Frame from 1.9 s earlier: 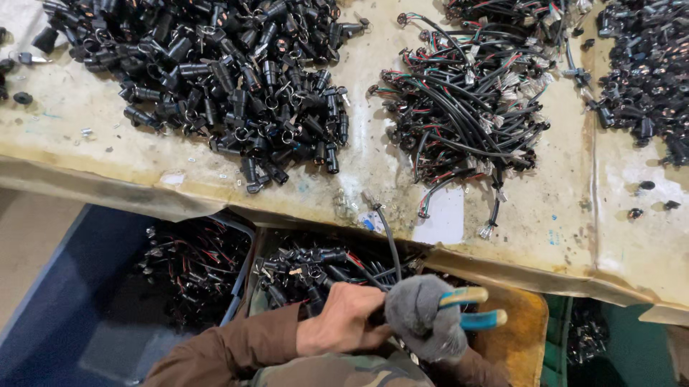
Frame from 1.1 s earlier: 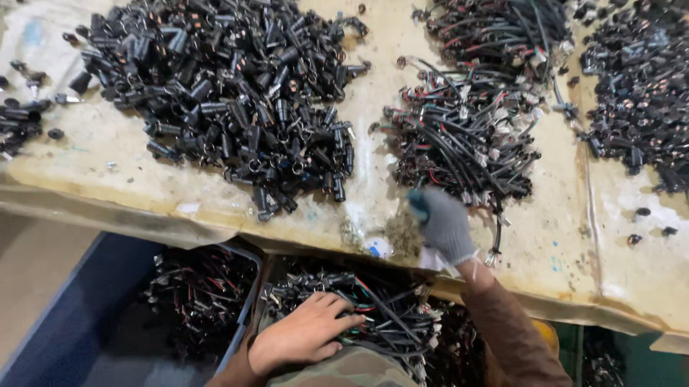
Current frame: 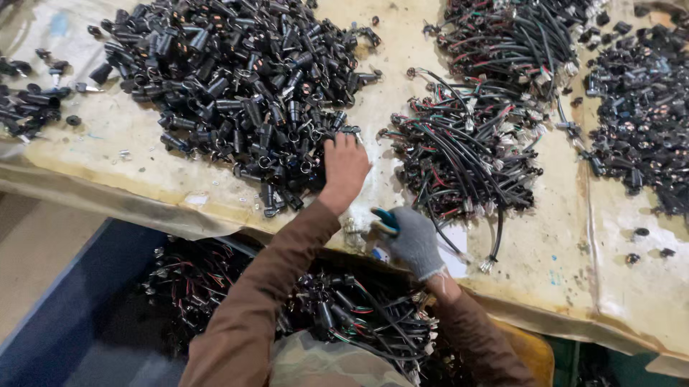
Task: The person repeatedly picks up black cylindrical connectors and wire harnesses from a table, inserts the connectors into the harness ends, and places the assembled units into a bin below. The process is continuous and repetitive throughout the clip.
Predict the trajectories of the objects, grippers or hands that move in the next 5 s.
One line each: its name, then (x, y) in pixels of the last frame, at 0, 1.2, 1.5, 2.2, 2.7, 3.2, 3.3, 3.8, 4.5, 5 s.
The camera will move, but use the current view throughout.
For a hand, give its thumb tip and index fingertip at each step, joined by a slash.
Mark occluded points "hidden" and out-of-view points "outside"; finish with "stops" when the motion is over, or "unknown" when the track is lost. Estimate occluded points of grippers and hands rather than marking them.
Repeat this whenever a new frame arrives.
blue-handled pliers: (385, 223) (442, 269) (427, 247) (413, 256) (398, 274) (464, 303) (460, 316) (426, 211) (374, 209) (390, 231)
black wire harness: (447, 239) (417, 214) (426, 202) (397, 214) (390, 227) (402, 255) (403, 256) hidden hidden hidden
black cylindrical connector: (347, 133) (374, 262) (358, 253) (333, 230) (359, 278) (380, 326) (381, 327) hidden hidden hidden
black wire harness: hidden hidden hidden hidden hidden hidden hidden (402, 197) (426, 196) (437, 221)
left hand: (371, 158)/(359, 150) (371, 255)/(382, 264) (356, 244)/(365, 255) (350, 238)/(350, 231) (374, 301)/(366, 281) (395, 343)/(401, 322) (398, 334)/(395, 317) (326, 210)/(333, 193) (342, 335)/(355, 323) (347, 207)/(339, 197)
right hand: (375, 225)/(388, 220) (399, 265)/(413, 253) (402, 250)/(414, 241) (379, 254)/(385, 254) (368, 274)/(378, 264) (463, 312)/(437, 320) (446, 325)/(428, 327) (412, 210)/(420, 200) (372, 209)/(380, 201) (388, 236)/(392, 223)

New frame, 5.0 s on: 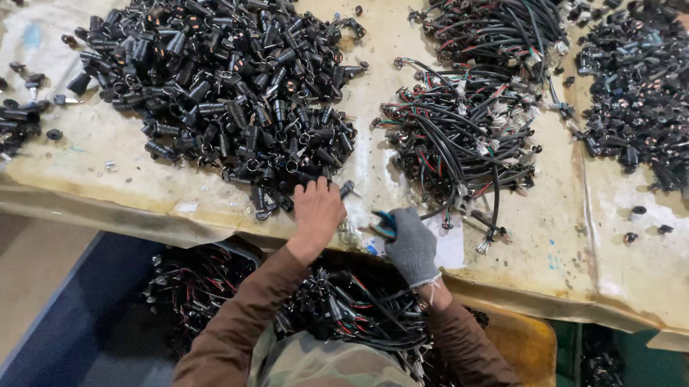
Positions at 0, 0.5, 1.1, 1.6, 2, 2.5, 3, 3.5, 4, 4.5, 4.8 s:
blue-handled pliers: (385, 225) (406, 215) (398, 269) (476, 307) (500, 237) (460, 233) (384, 235) (391, 231) (401, 296) (397, 303) (451, 306)
black wire harness: (433, 213) (449, 207) (407, 225) (416, 251) (403, 280) hidden hidden hidden hidden hidden hidden
black cylindrical connector: (335, 189) (361, 228) (365, 271) (385, 317) (340, 295) hidden hidden hidden hidden hidden hidden
black wire harness: hidden hidden (436, 226) (436, 226) (436, 226) (472, 213) (441, 208) (439, 205) (401, 221) (371, 229) (383, 241)
black cylindrical connector: hidden hidden hidden hidden hidden hidden (338, 180) (357, 231) (368, 291) (363, 312) (368, 302)
left hand: (341, 202)/(333, 192) (365, 237)/(371, 223) (375, 286)/(366, 272) (401, 338)/(404, 311) (349, 315)/(370, 312) (339, 290)/(358, 269) (345, 192)/(341, 176) (347, 219)/(363, 230) (380, 315)/(381, 297) (374, 329)/(369, 311) (382, 313)/(385, 296)
right hand: (384, 230)/(387, 216) (395, 216)/(406, 214) (375, 261)/(380, 250) (473, 311)/(446, 319) (450, 230)/(454, 235) (432, 220)/(432, 219) (375, 237)/(387, 223) (386, 236)/(389, 224) (393, 318)/(388, 284) (376, 322)/(376, 304) (413, 293)/(418, 298)

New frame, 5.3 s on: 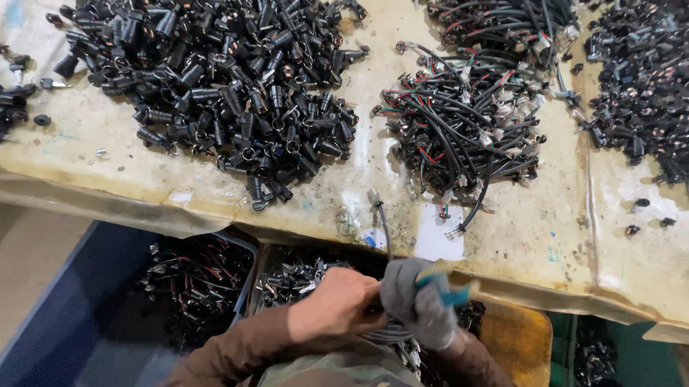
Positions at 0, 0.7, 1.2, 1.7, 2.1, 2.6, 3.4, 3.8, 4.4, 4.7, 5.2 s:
blue-handled pliers: (447, 288) (502, 152) (464, 186) (385, 215) (439, 253) (414, 271) (478, 303) (465, 302) (497, 203) (593, 238) (387, 222)
black wire harness: hidden (469, 155) (417, 217) (443, 194) (414, 204) (355, 222) (383, 257) (378, 251) hidden hidden hidden
black cylindrical connector: hidden hidden (342, 186) (351, 242) (359, 254) (364, 274) (385, 336) (386, 324) hidden hidden hidden
black wire harness: hidden hidden hidden hidden hidden hidden hidden hidden (504, 177) (478, 179) (431, 183)
left hand: (386, 322)/(382, 302) (329, 162)/(347, 143) (351, 189)/(344, 176) (347, 233)/(358, 238) (377, 266)/(376, 257) (375, 283)/(369, 268) (398, 346)/(401, 320) (403, 332)/(398, 316) (360, 222)/(384, 202) (364, 149)/(369, 144) (357, 172)/(353, 158)
right hand: (390, 308)/(403, 303) (482, 152)/(487, 156) (443, 189)/(445, 195) (390, 223)/(389, 209) (391, 244)/(397, 237) (379, 262)/(393, 263) (495, 320)/(455, 329) (442, 316)/(424, 319) (498, 201)/(505, 186) (590, 210)/(548, 213) (396, 227)/(393, 211)

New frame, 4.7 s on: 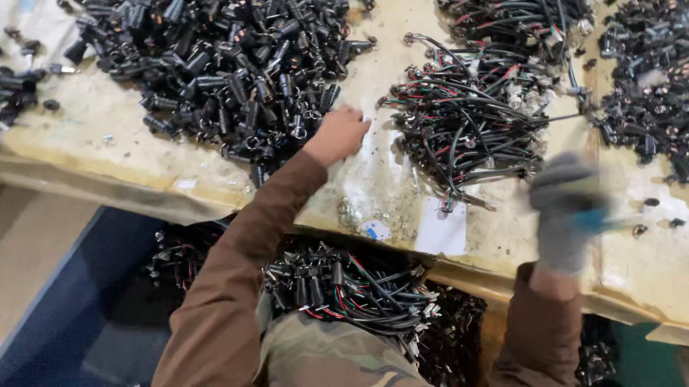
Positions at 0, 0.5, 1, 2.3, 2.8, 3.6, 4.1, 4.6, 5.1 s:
blue-handled pliers: (590, 219) (381, 209) (425, 234) (467, 288) (441, 216) (415, 199) (443, 178) (401, 168) (456, 148)
black wire harness: (475, 162) (425, 168) (433, 175) (399, 240) (387, 229) (366, 339) hidden hidden hidden
black cylindrical connector: hidden (341, 148) (356, 254) (383, 320) (355, 285) (342, 326) hidden hidden hidden
left hand: (357, 135)/(362, 130) (347, 159)/(342, 144) (348, 251)/(366, 252) (394, 335)/(394, 313) (367, 288)/(371, 275) (351, 351)/(367, 350) (335, 328)/(357, 304) (339, 323)/(361, 294) (344, 322)/(362, 297)
right hand: (587, 189)/(543, 194) (391, 214)/(387, 198) (397, 221)/(406, 214) (473, 306)/(438, 309) (419, 220)/(431, 214) (407, 198)/(422, 185) (429, 182)/(447, 170) (390, 175)/(398, 161) (446, 146)/(451, 131)

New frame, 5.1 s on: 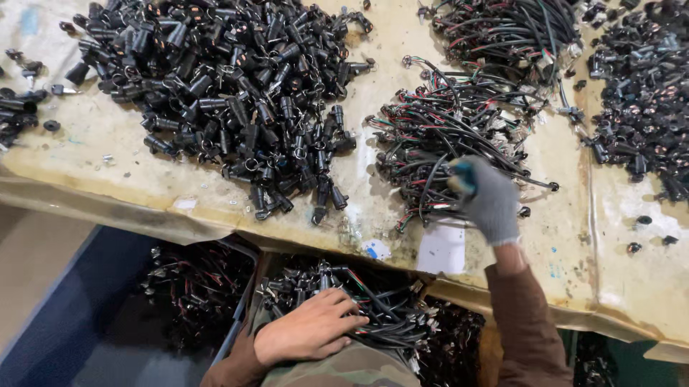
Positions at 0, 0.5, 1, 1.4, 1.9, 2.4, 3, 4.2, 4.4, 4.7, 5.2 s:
blue-handled pliers: (462, 177) (491, 153) (438, 172) (429, 185) (387, 268) (389, 274) (384, 241) (408, 280) (405, 276) (493, 328) (493, 334)
black wire harness: hidden hidden hidden (431, 212) (429, 214) (425, 232) (428, 217) (409, 220) (419, 218) (410, 314) (410, 326)
black cylindrical connector: hidden hidden hidden hidden hidden hidden (342, 126) (369, 286) (367, 277) (392, 337) (395, 347)
left hand: (348, 345)/(366, 319) (350, 341)/(367, 318) (350, 345)/(367, 320) (374, 305)/(389, 287) (371, 243)/(373, 218) (359, 255)/(362, 227) (363, 155)/(360, 135) (375, 304)/(371, 290) (375, 294)/(377, 274) (400, 350)/(406, 321) (407, 361)/(396, 339)
right hand: (452, 175)/(457, 161) (487, 152)/(500, 147) (433, 176)/(432, 159) (430, 186)/(431, 169) (378, 259)/(381, 237) (377, 262)/(375, 247) (379, 246)/(382, 234) (386, 284)/(381, 270) (382, 275)/(389, 265) (512, 357)/(474, 327) (488, 339)/(462, 344)

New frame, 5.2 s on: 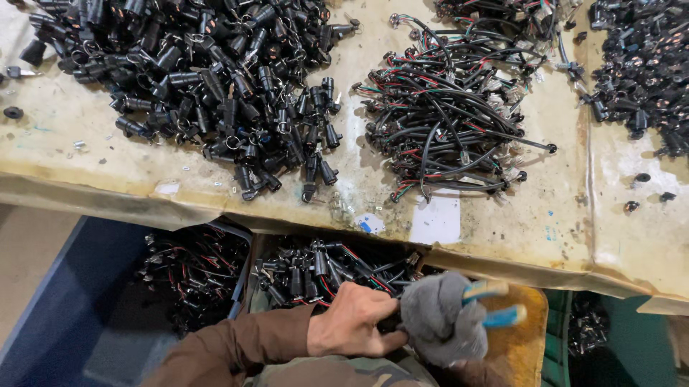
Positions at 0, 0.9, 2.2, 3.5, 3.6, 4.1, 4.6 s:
blue-handled pliers: (487, 305) (582, 167) (385, 252) (346, 185) (354, 191) (371, 209) (396, 266)
black wire harness: (517, 140) (511, 141) (360, 194) hidden hidden hidden hidden
black cylindrical connector: (326, 172) (326, 172) (357, 269) hidden hidden hidden hidden
black wire harness: hidden hidden (404, 181) (398, 184) (404, 181) (406, 190) (390, 215)
black cylindrical connector: (311, 169) (311, 169) (311, 169) (311, 169) (312, 163) (344, 218) (363, 276)
left hand: (402, 334)/(390, 314) (319, 230)/(344, 210) (367, 288)/(369, 268) (332, 226)/(334, 215) (324, 170)/(314, 151) (366, 226)/(349, 204) (372, 298)/(371, 277)
right hand: (481, 311)/(455, 317) (550, 147)/(541, 151) (356, 266)/(364, 249) (340, 187)/(352, 181) (347, 203)/(359, 188) (362, 208)/(375, 198) (374, 286)/(377, 264)

